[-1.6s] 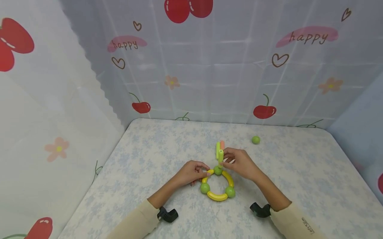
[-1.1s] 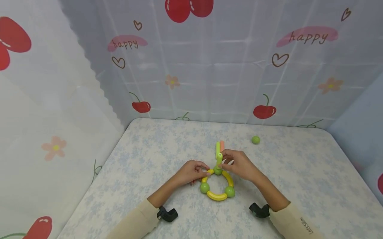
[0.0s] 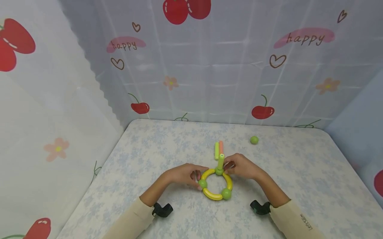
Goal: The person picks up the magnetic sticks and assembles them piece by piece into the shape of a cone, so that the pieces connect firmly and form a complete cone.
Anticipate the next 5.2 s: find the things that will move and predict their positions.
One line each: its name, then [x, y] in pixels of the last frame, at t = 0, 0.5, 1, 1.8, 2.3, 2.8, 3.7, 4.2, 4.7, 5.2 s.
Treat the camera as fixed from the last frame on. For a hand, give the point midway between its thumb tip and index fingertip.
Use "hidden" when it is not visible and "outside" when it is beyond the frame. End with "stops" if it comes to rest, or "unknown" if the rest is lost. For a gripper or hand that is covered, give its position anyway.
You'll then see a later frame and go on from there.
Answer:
light green magnetic stick: [221, 162] [224, 165] [226, 169] [224, 179] stops
left hand: [207, 179] [204, 175] [202, 172] [206, 170] stops
right hand: [224, 171] [227, 172] [229, 175] [229, 183] [227, 174] [225, 149] [226, 150] [228, 149] [226, 150] [220, 151]

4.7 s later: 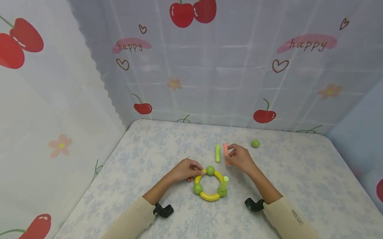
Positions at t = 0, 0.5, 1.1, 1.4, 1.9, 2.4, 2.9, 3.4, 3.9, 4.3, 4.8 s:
light green magnetic stick: [224, 183] [224, 183] [224, 183] [224, 183] [224, 183] [224, 183] [221, 187] [215, 191] [206, 189] [199, 186] [195, 183]
pink magnetic stick: [226, 154] [221, 154] [215, 158] [213, 159] [212, 161] [212, 161] [213, 162] [217, 166] [222, 169] [224, 176] [222, 181]
left hand: [206, 173] [206, 173] [206, 173] [206, 173] [206, 173] [205, 184] [203, 181] [200, 178] [200, 173] [203, 170] [207, 170]
right hand: [228, 153] [221, 153] [216, 158] [213, 161] [211, 164] [214, 170] [217, 170] [220, 171] [223, 173] [225, 178] [225, 183]

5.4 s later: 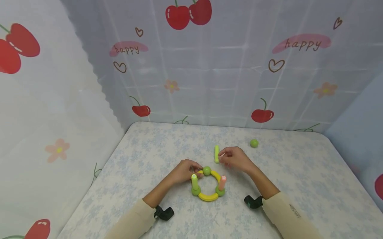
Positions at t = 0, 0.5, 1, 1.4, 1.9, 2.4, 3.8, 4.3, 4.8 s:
light green magnetic stick: [217, 154] [217, 154] [216, 155] [218, 155] [219, 155] [215, 155] [209, 160] stops
right hand: [221, 158] [219, 154] [220, 156] [221, 156] [221, 156] [217, 156] [211, 163] [222, 151] [237, 140]

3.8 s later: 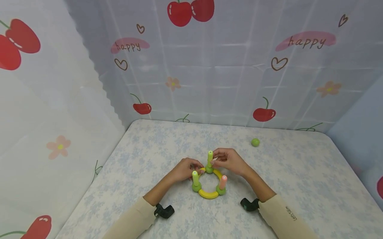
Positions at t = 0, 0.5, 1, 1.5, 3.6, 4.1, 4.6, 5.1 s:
green magnetic ball: [255, 142] [255, 142] [255, 142] [255, 142] [249, 146] [242, 142] [235, 141] [228, 142]
right hand: [212, 161] [223, 150] [239, 138] [250, 136] [250, 145] [243, 142] [236, 142] [229, 144]

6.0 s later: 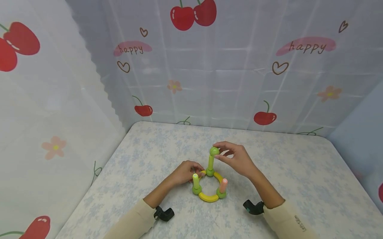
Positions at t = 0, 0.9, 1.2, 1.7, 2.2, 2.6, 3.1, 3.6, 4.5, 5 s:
pink magnetic stick: [224, 185] [224, 185] [224, 185] [224, 185] [224, 185] [224, 185] [224, 185] [219, 186] [215, 181] [214, 183]
light green magnetic stick: [211, 162] [211, 163] [211, 164] [210, 165] [209, 168] [209, 171] hidden hidden hidden hidden
green magnetic ball: [214, 152] [213, 152] [212, 153] [210, 157] [208, 161] [207, 164] [206, 166] [203, 164] [206, 167] [208, 169]
left hand: [206, 174] [192, 180] [198, 183] [202, 179] [203, 178] [204, 178] [203, 179] [201, 175] [203, 177] [204, 179]
right hand: [216, 152] [215, 153] [214, 154] [212, 158] [210, 162] [209, 165] [209, 166] [216, 169] [215, 181] [215, 181]

